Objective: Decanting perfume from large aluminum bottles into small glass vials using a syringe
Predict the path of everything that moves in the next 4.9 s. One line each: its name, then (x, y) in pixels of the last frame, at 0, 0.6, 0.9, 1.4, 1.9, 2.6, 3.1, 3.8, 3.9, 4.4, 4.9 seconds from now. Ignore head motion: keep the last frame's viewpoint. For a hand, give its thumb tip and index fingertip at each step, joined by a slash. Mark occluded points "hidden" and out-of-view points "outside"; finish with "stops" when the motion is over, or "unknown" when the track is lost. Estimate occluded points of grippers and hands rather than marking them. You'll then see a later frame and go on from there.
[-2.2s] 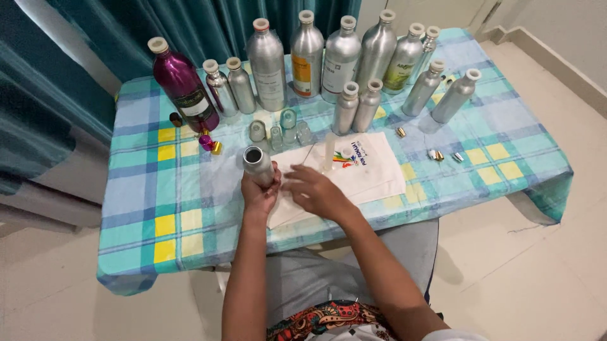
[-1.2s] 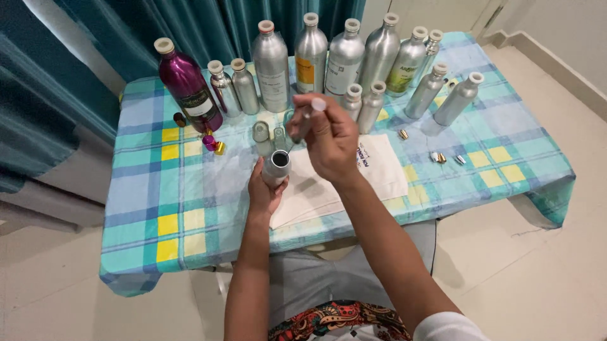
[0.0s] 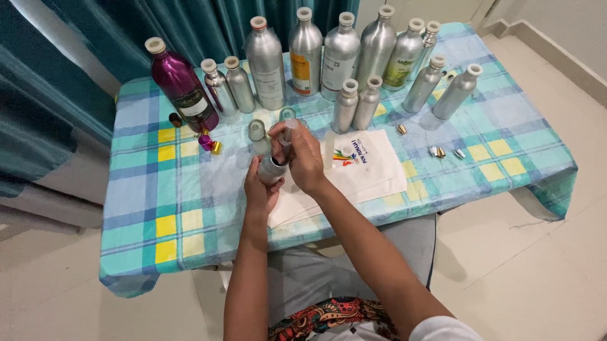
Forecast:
clear plastic syringe: (286, 138) (284, 148) (281, 150) (284, 145) (295, 142) (295, 142) (298, 140) (303, 139) (322, 113) (377, 35) (353, 36)
right hand: (298, 128)/(272, 133) (292, 132)/(277, 130) (277, 147)/(279, 140) (290, 145)/(291, 140) (291, 146)/(293, 139) (296, 140)/(304, 128) (299, 137)/(309, 119) (312, 134)/(313, 124) (320, 120)/(324, 108) outside/(351, 33) outside/(343, 59)

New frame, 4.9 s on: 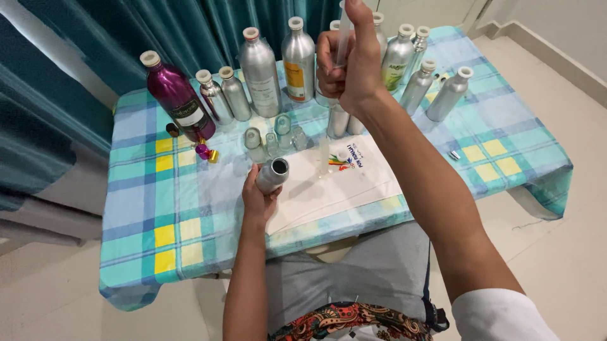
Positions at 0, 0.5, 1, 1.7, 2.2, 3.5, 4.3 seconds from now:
small aluminum bottle: (271, 176) (272, 176) (273, 175) (272, 175) (271, 175) (256, 171) (268, 175)
clear plastic syringe: (341, 45) (338, 55) (335, 58) (331, 73) (334, 75) (288, 191) (288, 191)
right hand: (346, 7)/(330, 68) (337, 17)/(329, 67) (330, 25)/(327, 65) (331, 42)/(320, 58) (335, 43)/(324, 51) (354, 166)/(351, 147) (306, 153)/(305, 136)

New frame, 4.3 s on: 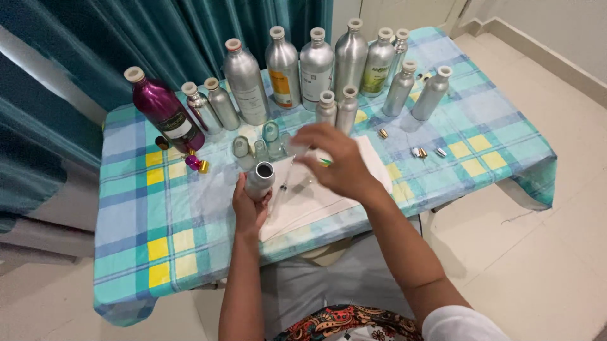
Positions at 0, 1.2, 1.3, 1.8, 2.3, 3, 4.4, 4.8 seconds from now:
small aluminum bottle: (259, 181) (260, 185) (259, 186) (259, 187) (257, 187) (257, 188) (239, 200) (236, 202)
translucent plastic bottle stopper: (295, 147) (263, 179) (261, 181) (260, 183) (260, 185) (259, 187) (227, 213) (226, 217)
left hand: (243, 173)/(252, 177) (244, 173)/(256, 175) (242, 174)/(255, 177) (245, 176)/(253, 175) (243, 175)/(253, 180) (245, 175)/(253, 179) (236, 206)/(232, 203) (245, 191)/(239, 199)
right hand: (291, 157)/(288, 141) (272, 184)/(258, 181) (269, 186)/(256, 180) (244, 190)/(270, 181) (250, 192)/(258, 173) (251, 197)/(258, 175) (222, 220)/(235, 205) (221, 223)/(233, 205)

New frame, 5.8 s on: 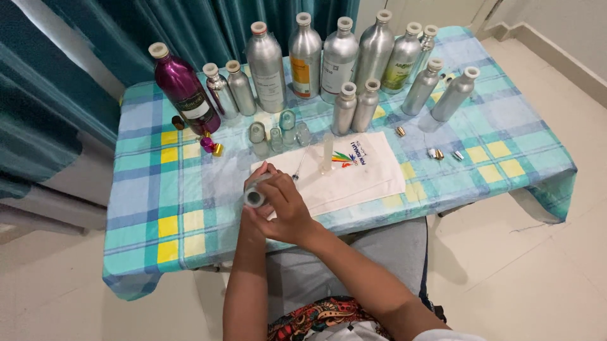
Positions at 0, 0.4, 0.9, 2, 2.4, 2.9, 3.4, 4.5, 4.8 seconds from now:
small aluminum bottle: (258, 188) (263, 186) (258, 186) (289, 123) (321, 70) (321, 110) stops
translucent plastic bottle stopper: (253, 198) (259, 193) (255, 194) (297, 85) (328, 38) (322, 84) (322, 93) stops
left hand: (261, 164)/(271, 175) (261, 167)/(272, 176) (256, 161)/(267, 170) (243, 160)/(264, 159) (254, 161)/(263, 161) (256, 162)/(266, 159) (259, 162)/(268, 160) (279, 175)/(281, 163) (281, 161)/(285, 153)
right hand: (244, 205)/(252, 185) (250, 202)/(258, 184) (249, 203)/(247, 185) (283, 96)/(286, 62) (328, 51)/(316, 18) (321, 94)/(310, 68) (322, 104)/(316, 76) (350, 152)/(348, 145) (352, 153)/(351, 145)

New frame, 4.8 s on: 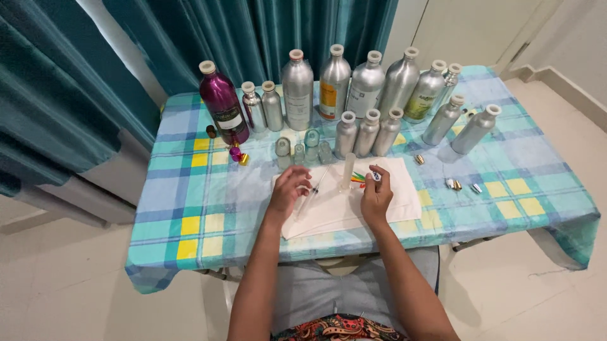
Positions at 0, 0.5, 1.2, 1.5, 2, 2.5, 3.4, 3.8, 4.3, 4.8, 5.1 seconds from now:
blue-tinted glass perfume bottle: (311, 145) (311, 145) (309, 143) (303, 174) (301, 176) (294, 177) (303, 179) (306, 181) stops
clear plastic measuring cylinder: (347, 172) (347, 172) (347, 172) (347, 172) (347, 172) (347, 172) (337, 165) (322, 166) (320, 163) stops
left hand: (304, 176)/(308, 169) (322, 137)/(305, 130) (319, 145)/(309, 133) (304, 171)/(302, 166) (302, 175)/(298, 173) (274, 163)/(299, 160) (293, 181)/(309, 169) (294, 178)/(310, 171) (298, 178)/(310, 171) stops
right hand: (371, 175)/(372, 167) (370, 174)/(371, 166) (370, 175)/(371, 168) (369, 175)/(371, 168) (368, 176)/(378, 165) (367, 178)/(381, 165) (328, 168)/(339, 154) (319, 168)/(316, 158) (323, 161)/(316, 159) stops

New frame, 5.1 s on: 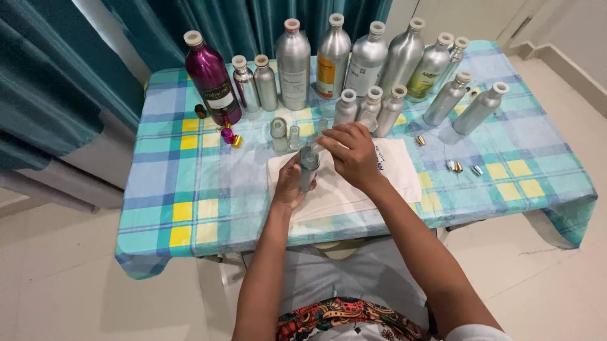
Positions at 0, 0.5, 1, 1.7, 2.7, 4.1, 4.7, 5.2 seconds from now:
blue-tinted glass perfume bottle: (308, 168) (308, 168) (308, 168) (308, 168) (285, 162) (322, 158) (326, 149) (312, 135)
clear plastic measuring cylinder: (321, 143) (321, 144) (319, 144) (319, 143) (364, 145) stops
left hand: (298, 162)/(309, 152) (298, 162)/(309, 151) (298, 163)/(309, 150) (297, 164)/(309, 152) (268, 153)/(287, 149) (280, 155)/(291, 138) (266, 155)/(282, 150) (261, 158)/(276, 153)
right hand: (327, 141)/(317, 142) (328, 141)/(318, 141) (330, 140)/(317, 142) (329, 136)/(315, 142) (356, 150)/(372, 133) (308, 172)/(319, 145) (312, 161)/(325, 133) (305, 148)/(310, 120)

